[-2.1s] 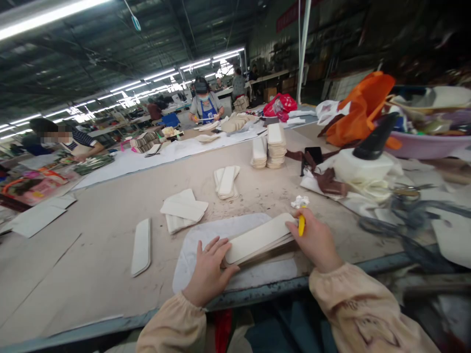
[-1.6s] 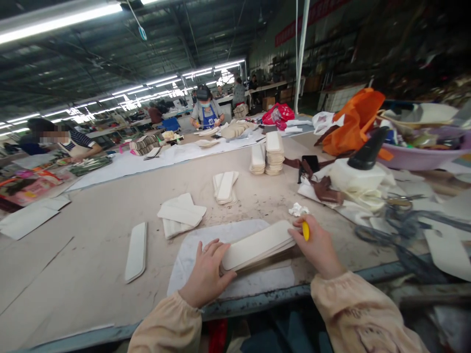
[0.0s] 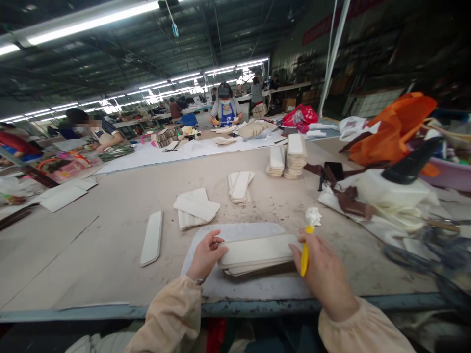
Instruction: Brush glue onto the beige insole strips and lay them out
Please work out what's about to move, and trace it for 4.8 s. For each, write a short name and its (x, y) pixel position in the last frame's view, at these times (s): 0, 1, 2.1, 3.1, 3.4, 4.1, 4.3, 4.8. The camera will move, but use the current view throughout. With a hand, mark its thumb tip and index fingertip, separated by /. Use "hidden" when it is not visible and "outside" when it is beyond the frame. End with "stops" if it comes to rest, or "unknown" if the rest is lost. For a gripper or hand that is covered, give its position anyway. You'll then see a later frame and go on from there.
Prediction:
yellow-handled glue brush: (306, 249) (299, 254) (328, 268) (327, 270) (326, 270) (333, 263) (323, 264) (322, 265)
layered cream and beige insole strip: (261, 250) (255, 244) (283, 257) (283, 258) (281, 257) (250, 246) (248, 245) (251, 242)
left hand: (226, 247)/(220, 233) (235, 233)/(222, 209) (283, 230)/(278, 219) (279, 223)/(279, 228) (278, 224)/(278, 229) (207, 219)/(207, 209) (204, 220)/(205, 209) (215, 224)/(213, 216)
right hand: (291, 248)/(293, 242) (280, 255)/(290, 253) (297, 263)/(314, 261) (298, 266)/(313, 264) (297, 264)/(312, 263) (312, 264)/(319, 259) (296, 261)/(311, 261) (293, 257)/(308, 258)

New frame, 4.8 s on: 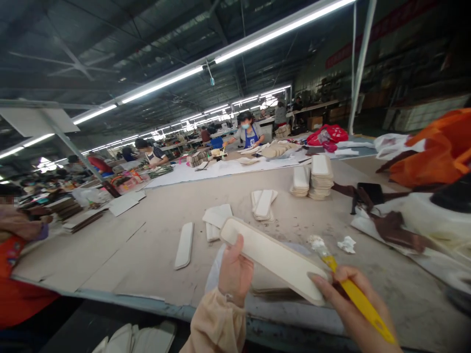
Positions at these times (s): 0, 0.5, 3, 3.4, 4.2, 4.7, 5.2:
yellow-handled glue brush: (352, 290) (357, 274) (352, 274) (370, 280) (285, 267) (329, 266) (318, 272)
layered cream and beige insole strip: (275, 258) (286, 264) (247, 207) stops
left hand: (242, 235)/(241, 227) (248, 249)/(246, 247) (247, 201)/(244, 199) (261, 290)/(255, 252) (265, 296)/(250, 250) stops
right hand: (319, 277)/(337, 282) (326, 270)/(343, 268) (333, 271)/(338, 267) (350, 267)/(344, 264) (275, 262)/(276, 268) (317, 258)/(320, 265) (305, 265)/(306, 270)

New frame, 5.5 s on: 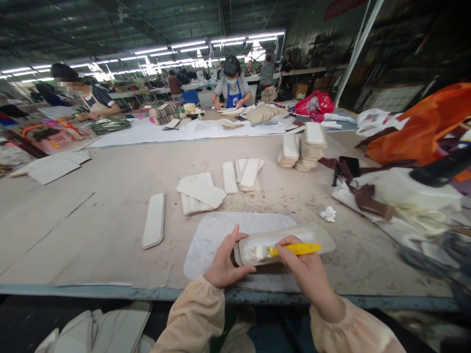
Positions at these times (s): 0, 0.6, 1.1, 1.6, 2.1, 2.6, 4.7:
yellow-handled glue brush: (288, 250) (366, 245) (290, 270) (313, 257) (314, 258) (352, 257) (402, 254)
beige insole backing strip: (286, 244) (284, 244) (287, 243) (284, 245) (285, 245) (285, 246) (313, 263)
left hand: (254, 270)/(238, 225) (251, 263)/(240, 226) (251, 263)/(239, 226) (254, 269)/(238, 225) (253, 269)/(238, 225) (252, 266)/(239, 227) (213, 176)/(211, 179)
right hand: (280, 245)/(279, 251) (351, 237)/(349, 240) (286, 265)/(280, 265) (297, 253)/(294, 249) (302, 252)/(300, 249) (337, 251)/(335, 249) (385, 244)/(382, 228)

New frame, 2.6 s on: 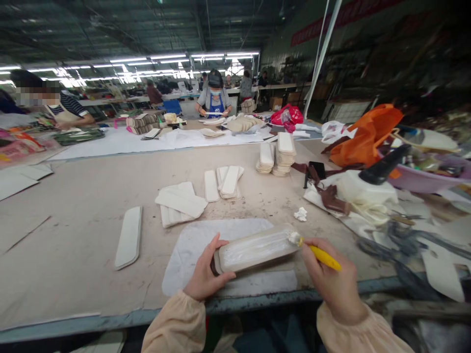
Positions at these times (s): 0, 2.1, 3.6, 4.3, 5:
yellow-handled glue brush: (316, 252) (351, 245) (298, 230) (252, 253) (299, 241)
beige insole backing strip: (258, 248) (278, 261) (278, 261) (283, 254) (292, 258)
cream insole strip: (181, 201) (188, 204) (261, 248) stops
left hand: (232, 272)/(219, 235) (192, 186)/(190, 189) (222, 254)/(219, 262) (223, 250)/(220, 251) (230, 233)/(222, 231)
right hand: (304, 248)/(304, 246) (338, 237)/(337, 224) (286, 228)/(290, 225) (244, 268)/(248, 261) (284, 243)/(291, 239)

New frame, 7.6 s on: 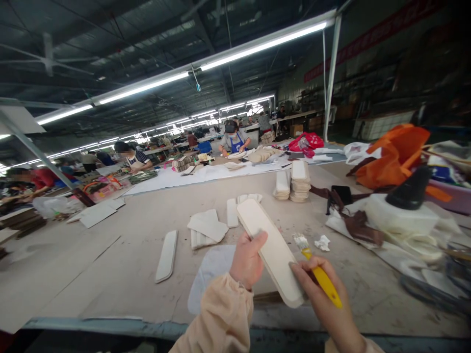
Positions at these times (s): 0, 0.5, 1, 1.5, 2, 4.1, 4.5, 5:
yellow-handled glue brush: (319, 275) (315, 277) (316, 282) (333, 287) (337, 280) (359, 279) (361, 287) (349, 278)
beige insole backing strip: (270, 250) (264, 248) (258, 258) (267, 269) (262, 269) (279, 268) stops
cream insole strip: (270, 248) (264, 246) (258, 256) (267, 266) (262, 266) (279, 266) stops
left hand: (267, 229)/(267, 226) (263, 231)/(267, 228) (250, 235)/(251, 232) (235, 242)/(233, 236) (232, 249)/(225, 244) (263, 261)/(263, 256) (253, 259)/(254, 253) (254, 253)/(252, 248)
right hand: (295, 268)/(309, 269) (291, 276)/(304, 274) (290, 285)/(305, 277) (304, 288)/(321, 278) (318, 278)/(336, 278) (336, 271)/(347, 281) (332, 273)/(346, 277) (324, 273)/(337, 273)

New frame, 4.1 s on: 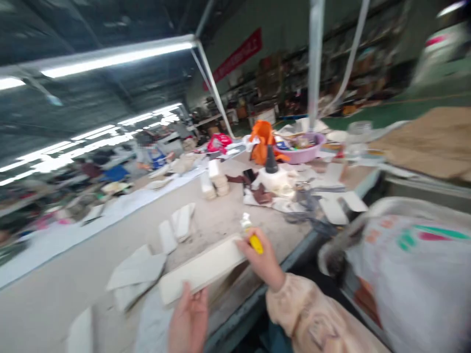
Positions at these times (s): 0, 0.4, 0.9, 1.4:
beige insole backing strip: (205, 270) (201, 272) (198, 271) (194, 274)
cream insole strip: (205, 268) (200, 270) (197, 269) (193, 273)
left hand: (193, 273)/(194, 267) (180, 280)/(182, 272) (173, 276)/(175, 269) (171, 276)/(175, 269)

